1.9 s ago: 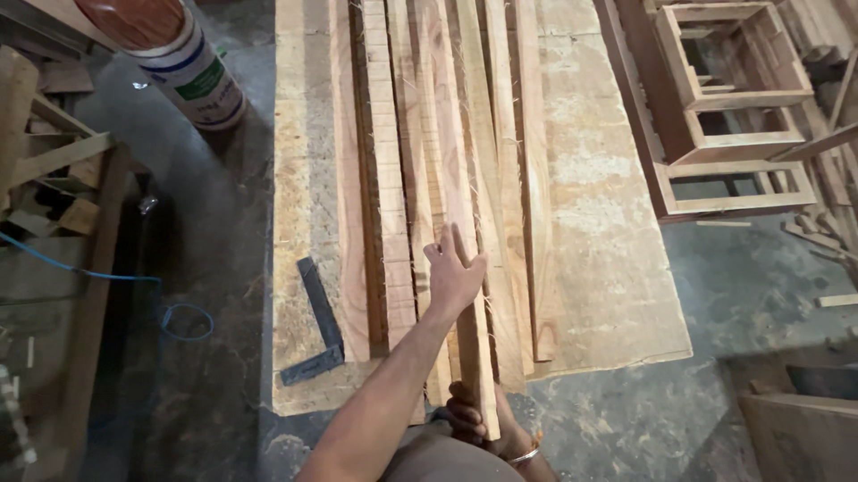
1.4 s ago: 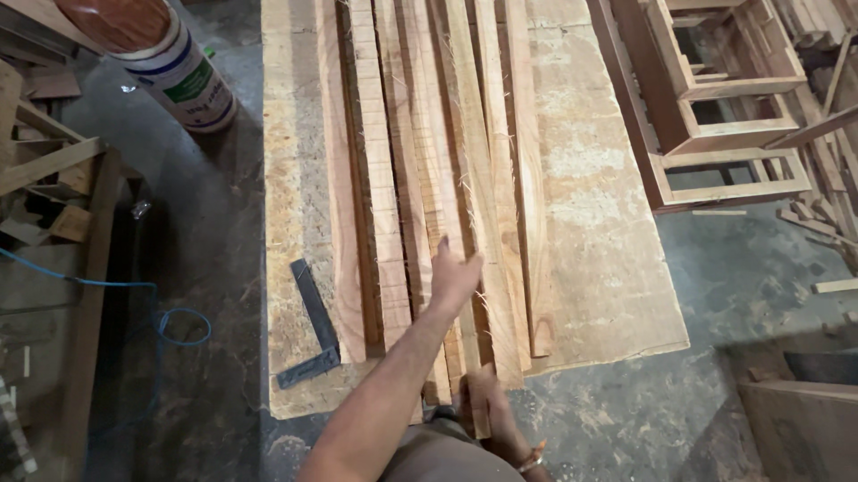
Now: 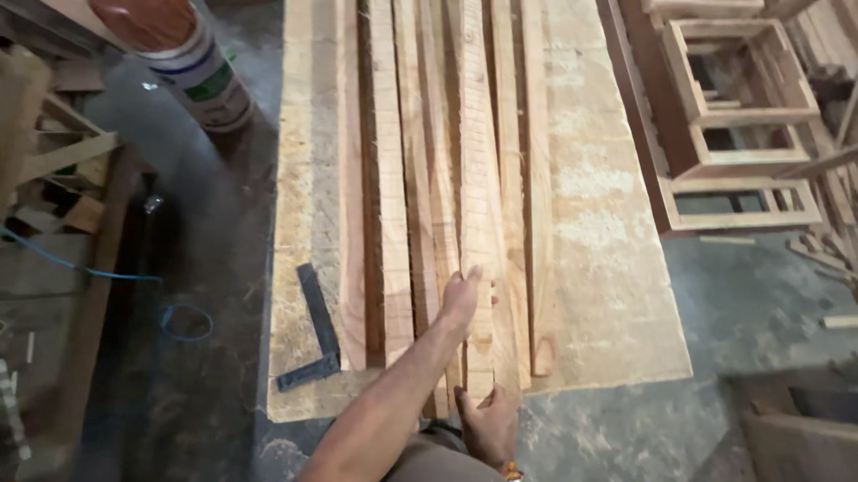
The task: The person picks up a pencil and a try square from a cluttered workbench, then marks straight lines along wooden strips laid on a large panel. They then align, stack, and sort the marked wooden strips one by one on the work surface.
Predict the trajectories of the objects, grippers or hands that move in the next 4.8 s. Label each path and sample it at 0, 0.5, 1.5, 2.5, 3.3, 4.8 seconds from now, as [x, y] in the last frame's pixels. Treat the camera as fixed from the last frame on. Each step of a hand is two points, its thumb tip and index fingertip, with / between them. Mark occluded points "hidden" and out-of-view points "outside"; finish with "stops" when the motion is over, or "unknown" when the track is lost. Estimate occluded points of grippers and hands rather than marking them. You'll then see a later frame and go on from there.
saw-marked wooden strip: [476, 187] [365, 163] [315, 177] [338, 202] stops
saw-marked wooden strip with a knot: [391, 181] [391, 181] [391, 181] [403, 203] [396, 207] [415, 210]
left hand: [478, 263]/[485, 270] [396, 236]/[408, 242] [356, 266]/[351, 254] [407, 274]/[408, 284] [386, 246]/[419, 249] [437, 259]/[417, 239]
right hand: [455, 387]/[481, 402] [385, 364]/[411, 371] [345, 350]/[369, 336] [391, 377]/[425, 353] [402, 425]/[412, 421] [450, 360]/[419, 371]

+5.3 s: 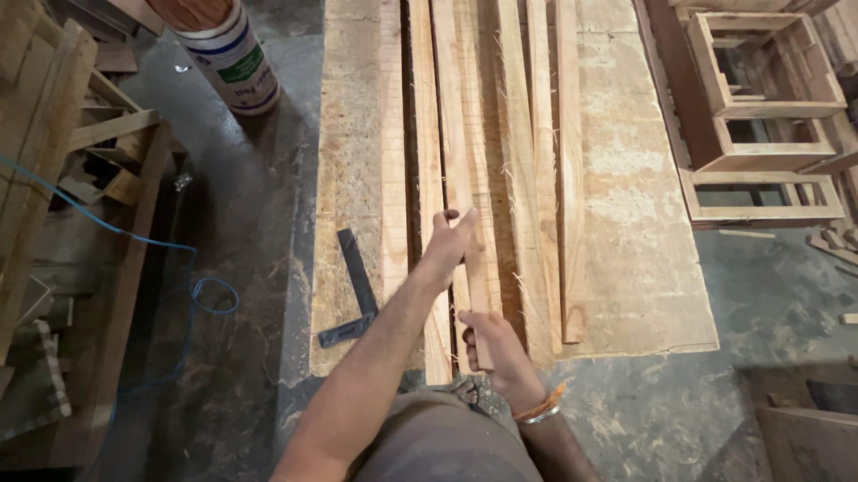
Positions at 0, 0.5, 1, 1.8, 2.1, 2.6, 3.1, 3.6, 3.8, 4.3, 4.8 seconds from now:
saw-marked wooden strip: [393, 154] [393, 154] [393, 154] [393, 154] [393, 154] [393, 154] [393, 154] [393, 154] [393, 154] [393, 154] [365, 144]
saw-marked wooden strip with a knot: [459, 167] [461, 165] [488, 162] [533, 184] stops
pale grained wooden strip: [454, 173] [454, 173] [454, 173] [454, 173] [458, 194] [469, 171] [471, 167] [458, 169] [447, 161] [428, 153] [397, 151]
left hand: [474, 211]/[459, 212] [468, 211]/[474, 218] [492, 217]/[500, 225] [454, 244]/[448, 243] [448, 253]/[442, 248] [459, 198]/[491, 219] [482, 205]/[464, 189] [474, 197]/[461, 206] [462, 205]/[467, 218] [434, 201]/[442, 207] [373, 200]/[377, 207]
right hand: [467, 314]/[462, 318] [459, 326]/[484, 340] [476, 328]/[501, 344] [482, 343]/[499, 329] [451, 358]/[481, 336] [476, 336]/[479, 318] [488, 318]/[471, 322] [455, 330]/[474, 323] [444, 334]/[469, 334] [419, 322]/[443, 319] [386, 294]/[406, 292]

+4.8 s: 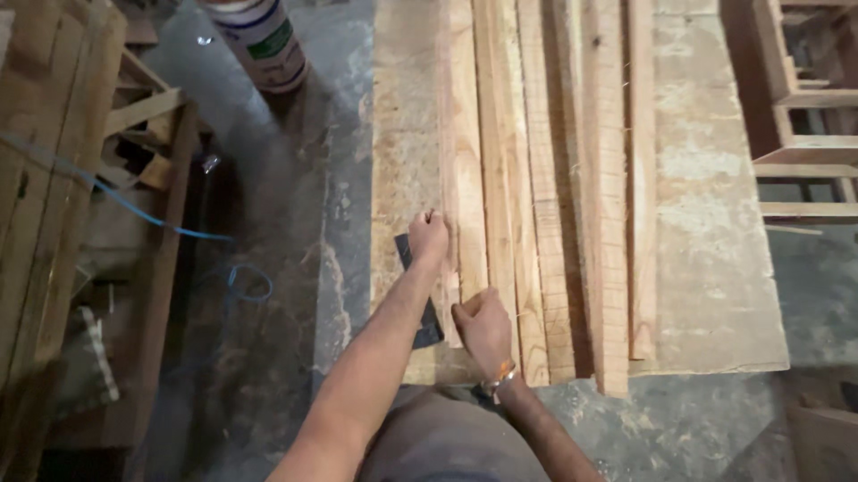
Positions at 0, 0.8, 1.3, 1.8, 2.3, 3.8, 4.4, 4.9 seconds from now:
saw-marked wooden strip: [446, 154] [432, 190] [444, 204] [453, 209] [453, 204] hidden hidden hidden
pale grained wooden strip: [468, 154] [451, 190] [472, 203] [480, 208] [482, 203] [463, 139] stops
pale wooden strip: [500, 174] [500, 174] [500, 174] [500, 174] [500, 174] [517, 156] [562, 189] [591, 204]
left hand: [439, 206]/[439, 212] [449, 255]/[453, 261] [440, 260]/[448, 252] [443, 266]/[455, 259] [444, 257]/[460, 249] [517, 295]/[512, 286] [560, 289]/[554, 284] [602, 271]/[587, 273]
right hand: [456, 309]/[475, 307] [447, 312]/[475, 297] [469, 308]/[496, 294] [473, 311]/[501, 298] [474, 309]/[501, 295] [503, 352]/[527, 332] [578, 342]/[566, 343] [592, 396]/[587, 388]

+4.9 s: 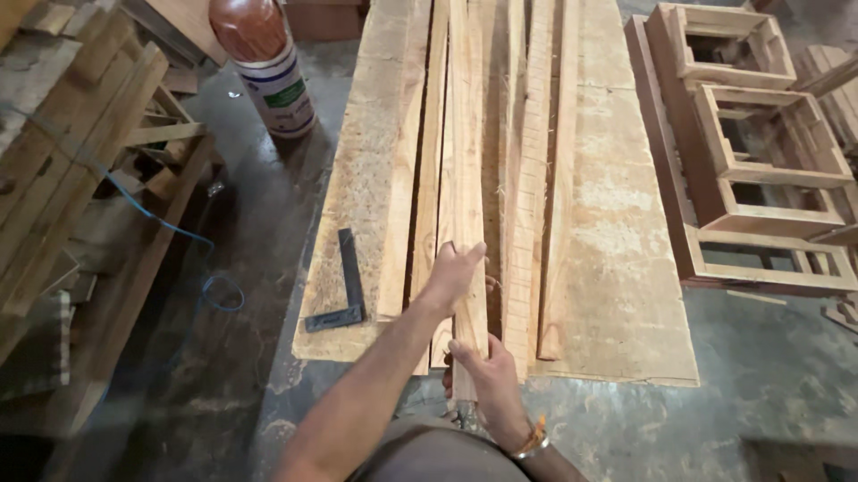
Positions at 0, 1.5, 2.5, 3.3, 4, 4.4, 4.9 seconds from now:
pale wooden strip: [468, 187] [550, 206] stops
pale wooden strip with oval grain: [428, 174] [428, 174] [453, 191] [403, 135] [330, 66] [343, 57] [364, 62]
left hand: [483, 248]/[476, 254] [436, 342]/[413, 316] [441, 301]/[439, 327] [435, 248]/[446, 269] [412, 212]/[424, 224] [415, 198]/[428, 212] [414, 199]/[415, 210]
right hand: [455, 344]/[458, 345] [444, 350]/[450, 347] [450, 327]/[447, 335] [426, 328]/[446, 321] [379, 310]/[399, 299] [388, 289]/[406, 284] [395, 290]/[415, 292]

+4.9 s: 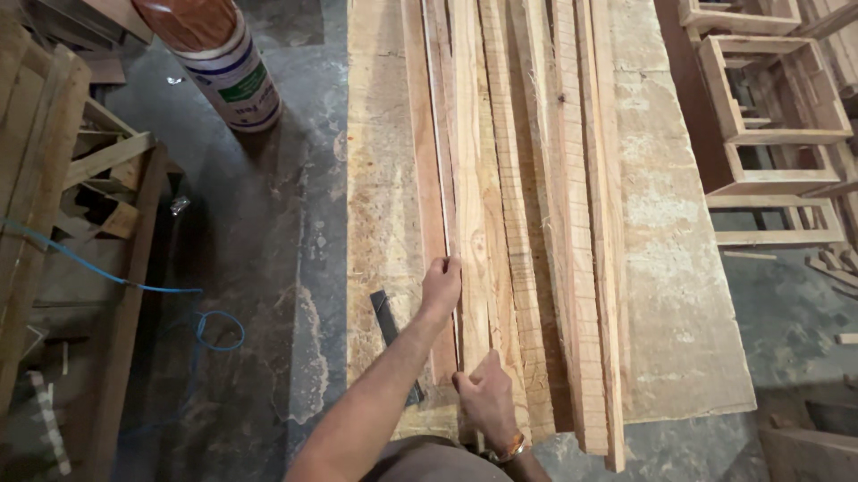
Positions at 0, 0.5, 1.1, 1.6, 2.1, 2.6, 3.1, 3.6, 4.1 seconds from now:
saw-marked wooden strip: [444, 181] [450, 196] [396, 203] [396, 199] [396, 192] [396, 192] [396, 195] [397, 195] [397, 209]
pale grained wooden strip: [453, 181] [466, 196] [410, 204] [409, 199] [410, 195] hidden hidden hidden hidden
pale wooden strip with oval grain: [471, 194] [488, 203] [442, 199] [439, 196] [434, 198] [423, 195] [422, 200] [419, 198] [423, 209]
reddish wooden strip: [428, 187] [428, 187] [379, 203] [382, 200] [387, 205] stops
left hand: [459, 252]/[457, 260] [470, 275]/[460, 270] [397, 280]/[372, 272] [414, 284]/[393, 272] [445, 272]/[418, 269] [438, 264]/[415, 265] [440, 295]/[403, 253] [434, 292]/[403, 249] [439, 308]/[400, 271]
right hand: [459, 373]/[481, 372] [480, 374]/[497, 367] [417, 371]/[437, 370] [411, 372]/[432, 363] [402, 381]/[429, 370] [401, 370]/[436, 346] [441, 359]/[458, 338] [474, 376]/[524, 360] [401, 384]/[432, 353]

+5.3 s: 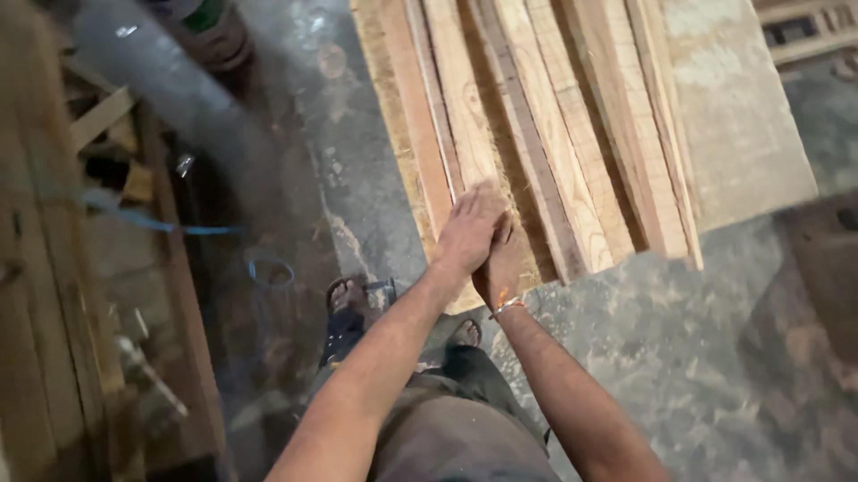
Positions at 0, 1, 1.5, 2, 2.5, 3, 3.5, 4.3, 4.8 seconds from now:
black try square: [385, 287] [385, 287] [385, 287] [383, 311] [376, 310] [404, 336] [480, 310] [510, 282] [509, 281]
pale wooden strip with oval grain: [465, 100] [446, 62] stops
left hand: [499, 220]/[503, 195] [369, 338]/[388, 337] [372, 314]/[375, 314] [383, 329]/[385, 330] [387, 326]/[401, 320] [393, 347]/[398, 336] [406, 319]/[428, 309] [460, 237]/[480, 238] [455, 234]/[479, 240]
right hand: [472, 232]/[504, 199] [358, 349]/[371, 348] [351, 304]/[353, 311] [382, 293]/[385, 300] [391, 307]/[390, 314] [367, 332]/[384, 338] [374, 334]/[368, 327] [326, 291]/[324, 302] [302, 331]/[295, 329]

